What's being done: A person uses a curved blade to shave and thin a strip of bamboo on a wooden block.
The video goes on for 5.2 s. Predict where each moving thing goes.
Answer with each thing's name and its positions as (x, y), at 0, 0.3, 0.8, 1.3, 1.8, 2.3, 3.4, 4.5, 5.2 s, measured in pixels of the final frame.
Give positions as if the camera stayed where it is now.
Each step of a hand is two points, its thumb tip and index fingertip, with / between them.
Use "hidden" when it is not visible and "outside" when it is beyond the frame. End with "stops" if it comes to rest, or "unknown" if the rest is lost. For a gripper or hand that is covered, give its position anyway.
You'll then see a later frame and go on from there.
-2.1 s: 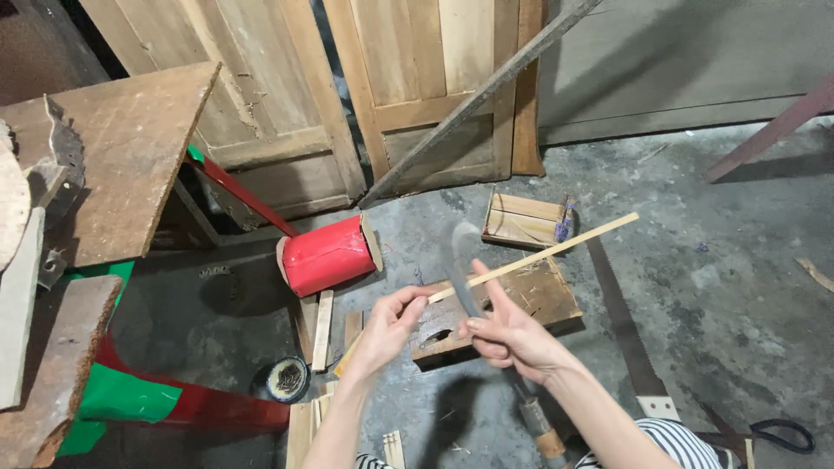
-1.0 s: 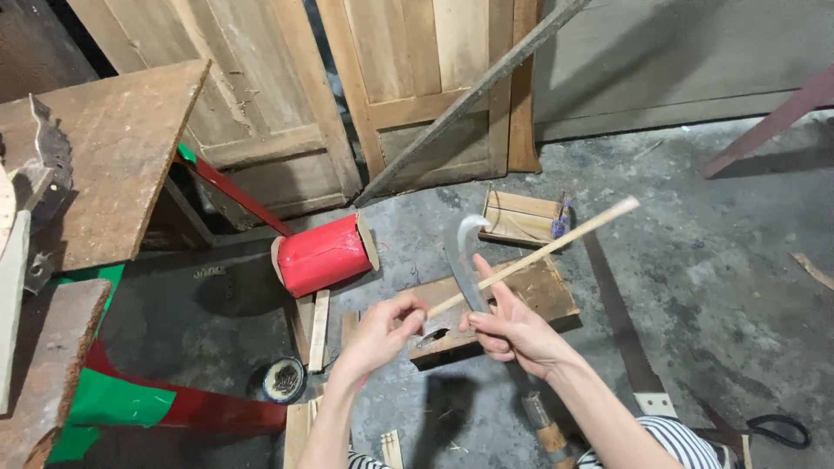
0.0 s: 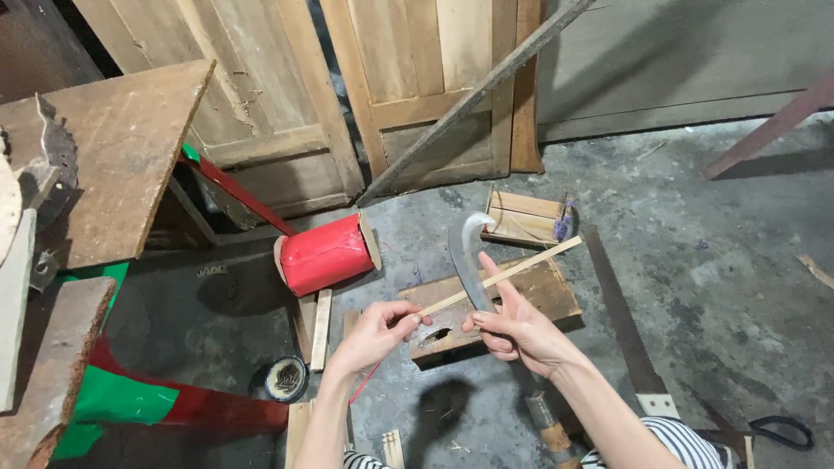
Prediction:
thin bamboo strip: (467, 292) (438, 309) (412, 316) (416, 318) (363, 282) (400, 277) (431, 303) (390, 305) (387, 303)
curved blade with wooden handle: (481, 302) (458, 315) (496, 293) (487, 300) (516, 277) (480, 297) (460, 314) (471, 307) (488, 294)
left hand: (418, 318)/(428, 329) (448, 305)/(456, 324) (420, 315)/(433, 317) (420, 319)/(436, 319) (369, 292)/(379, 288) (389, 274)/(382, 274) (440, 300)/(452, 292) (427, 293)/(429, 295) (415, 297)/(418, 297)
right hand: (474, 318)/(481, 255) (449, 332)/(459, 268) (487, 312)/(496, 255) (480, 315)/(483, 259) (513, 294)/(510, 251) (484, 313)/(459, 300) (453, 331)/(443, 294) (466, 322)/(472, 274) (484, 307)/(487, 265)

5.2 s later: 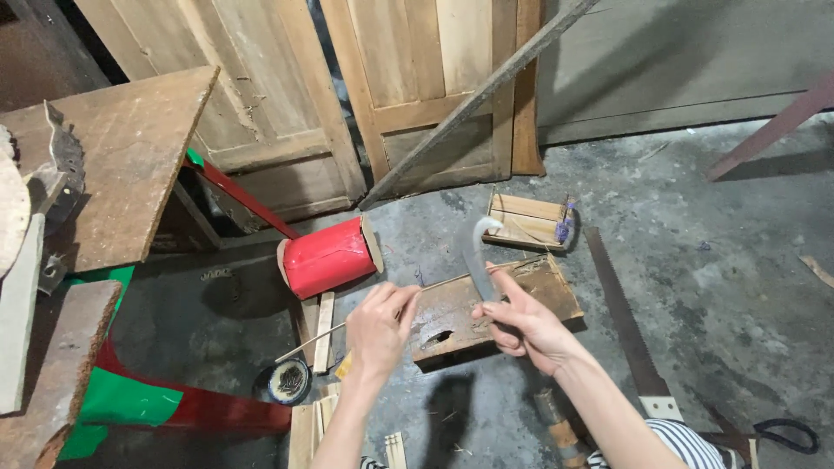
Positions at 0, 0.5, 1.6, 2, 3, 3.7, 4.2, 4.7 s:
thin bamboo strip: (388, 304) (377, 312) (391, 330) (374, 340) (350, 344) (349, 336) (357, 337) (353, 343)
curved blade with wooden handle: (489, 294) (505, 283) (477, 306) (473, 307) (486, 295) (485, 299) (467, 310) (478, 297)
left hand: (417, 298)/(419, 298) (397, 301)/(404, 300) (439, 316)/(445, 307) (445, 311)/(454, 304) (430, 302)/(432, 297) (433, 296)/(439, 294) (439, 307)/(442, 306) (444, 297)/(447, 290)
right hand: (485, 307)/(488, 266) (504, 296)/(507, 261) (469, 321)/(471, 274) (465, 324)/(466, 274) (478, 311)/(487, 262) (479, 315)/(480, 269) (461, 325)/(465, 277) (480, 307)/(474, 277)

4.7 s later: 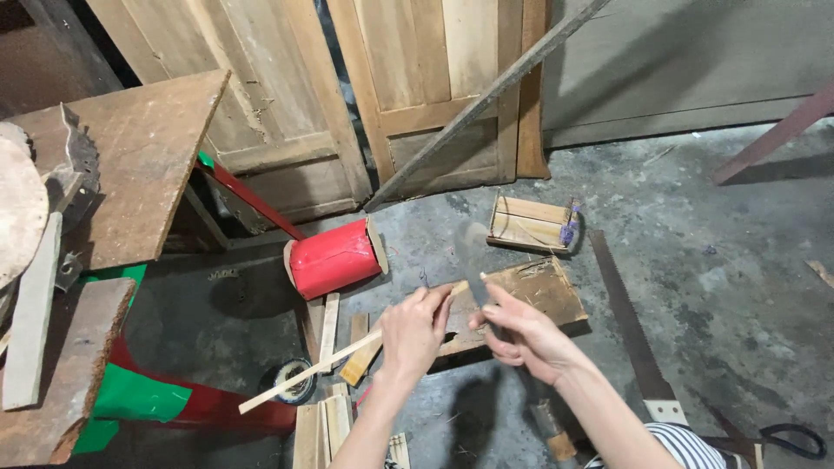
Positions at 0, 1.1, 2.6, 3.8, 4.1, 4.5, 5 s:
thin bamboo strip: (360, 344) (380, 341) (382, 339) (407, 332) (421, 333) (417, 334) (436, 331)
curved blade with wooden handle: (483, 300) (476, 317) (490, 305) (500, 306) (471, 324) (501, 305) (482, 319)
left hand: (450, 299)/(453, 292) (451, 314)/(453, 324) (459, 308)/(466, 307) (451, 309)/(457, 303) (451, 320)/(444, 338) (451, 318)/(430, 340) (456, 327)/(445, 348)
right hand: (485, 310)/(480, 280) (468, 331)/(471, 279) (483, 318)/(487, 268) (493, 330)/(489, 269) (466, 341)/(477, 278) (494, 321)/(483, 288) (471, 340)/(468, 323)

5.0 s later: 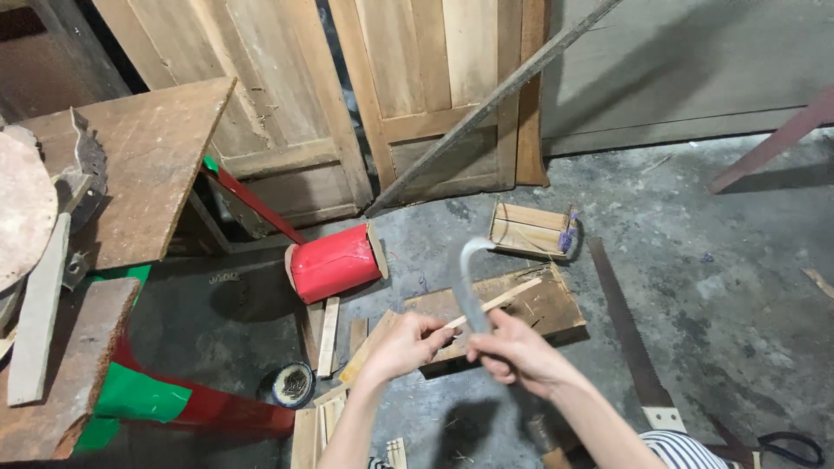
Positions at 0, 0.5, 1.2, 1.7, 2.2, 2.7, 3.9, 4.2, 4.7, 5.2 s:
thin bamboo strip: (433, 335) (439, 333) (404, 342) (391, 345) (360, 348) (467, 308) (560, 278) (564, 278) (542, 289) (529, 289)
curved blade with wooden handle: (478, 323) (475, 326) (480, 318) (468, 327) (483, 309) (535, 280) (466, 323) (469, 326) (474, 322) (481, 313)
left hand: (453, 331)/(441, 352) (458, 328)/(474, 326) (443, 324)/(451, 315) (452, 315)/(467, 315) (448, 306)/(451, 311) (412, 337)/(409, 317) (452, 314)/(455, 323) (455, 314)/(463, 322) (443, 317)/(449, 324) (441, 314)/(447, 324)
right hand: (467, 343)/(465, 327) (465, 342)/(469, 288) (470, 335)/(459, 300) (459, 343)/(448, 308) (477, 325)/(470, 282) (535, 304)/(516, 270) (461, 338)/(464, 284) (462, 340)/(465, 287) (467, 337)/(473, 285) (475, 330)/(478, 277)

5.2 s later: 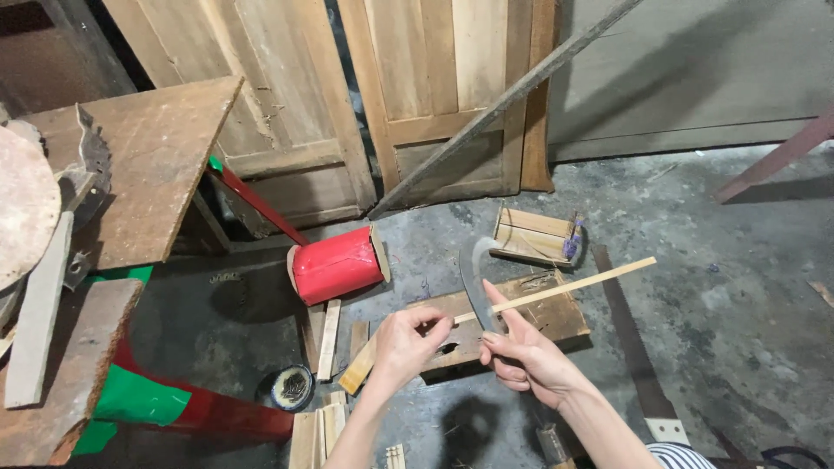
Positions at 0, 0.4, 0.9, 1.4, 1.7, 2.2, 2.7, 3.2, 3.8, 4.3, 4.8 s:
thin bamboo strip: (537, 297) (521, 300) (510, 306) (465, 317) (452, 327) (434, 331) (369, 281) (450, 288) (460, 293) (449, 307) (462, 315)
curved blade with wooden handle: (487, 320) (482, 327) (481, 328) (496, 318) (477, 329) (509, 316) (528, 297) (496, 319) (490, 320) (481, 328) (471, 335)
left hand: (447, 320)/(452, 331) (464, 321)/(468, 330) (469, 318)/(475, 327) (451, 321)/(451, 326) (461, 322)/(467, 332) (450, 321)/(457, 332) (383, 283)/(382, 270) (428, 287)/(425, 281) (454, 300)/(453, 297) (459, 305)/(462, 305) (443, 310)/(445, 331)
right hand: (482, 338)/(484, 284) (477, 340)/(474, 294) (475, 344)/(472, 291) (488, 334)/(481, 293) (470, 343)/(471, 296) (504, 333)/(495, 293) (531, 315)/(505, 287) (494, 335)/(478, 293) (489, 339)/(472, 299) (478, 344)/(461, 306) (465, 350)/(464, 295)

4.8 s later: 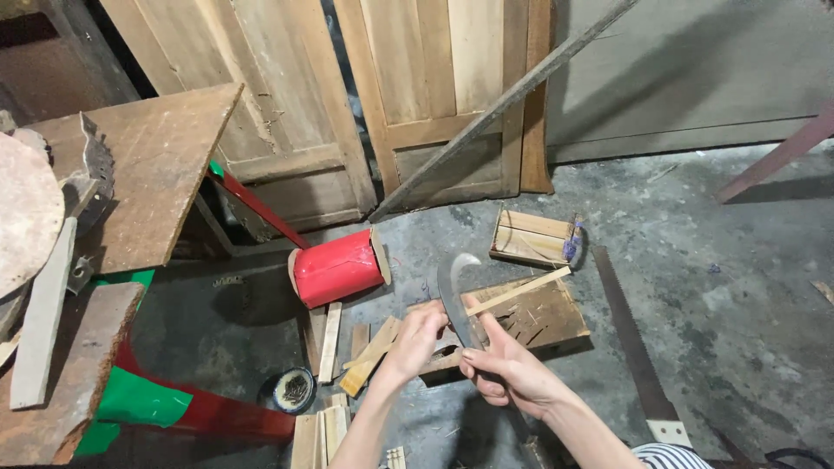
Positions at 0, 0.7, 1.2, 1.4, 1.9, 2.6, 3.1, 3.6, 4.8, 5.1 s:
thin bamboo strip: (459, 317) (461, 322) (425, 327) (430, 322) (436, 326) (411, 339) (397, 343) (417, 338) (576, 296) (555, 298)
curved blade with wooden handle: (468, 336) (471, 332) (503, 314) (480, 327) (488, 324) (480, 330) (499, 319) (481, 325) (481, 326) (493, 319)
left hand: (440, 311)/(442, 333) (466, 310)/(458, 333) (439, 320)/(437, 327) (447, 314)/(443, 322) (444, 318)/(444, 327) (456, 320)/(463, 323) (445, 326)/(448, 329) (460, 317)/(468, 318) (462, 322)/(475, 330) (452, 323)/(465, 333)
right hand: (461, 351)/(461, 296) (468, 348)/(473, 291) (500, 327)/(503, 279) (474, 343)/(461, 306) (481, 340)/(482, 282) (473, 346)/(478, 286) (490, 335)/(480, 310) (475, 343)/(463, 304) (475, 343)/(475, 289) (487, 336)/(487, 285)

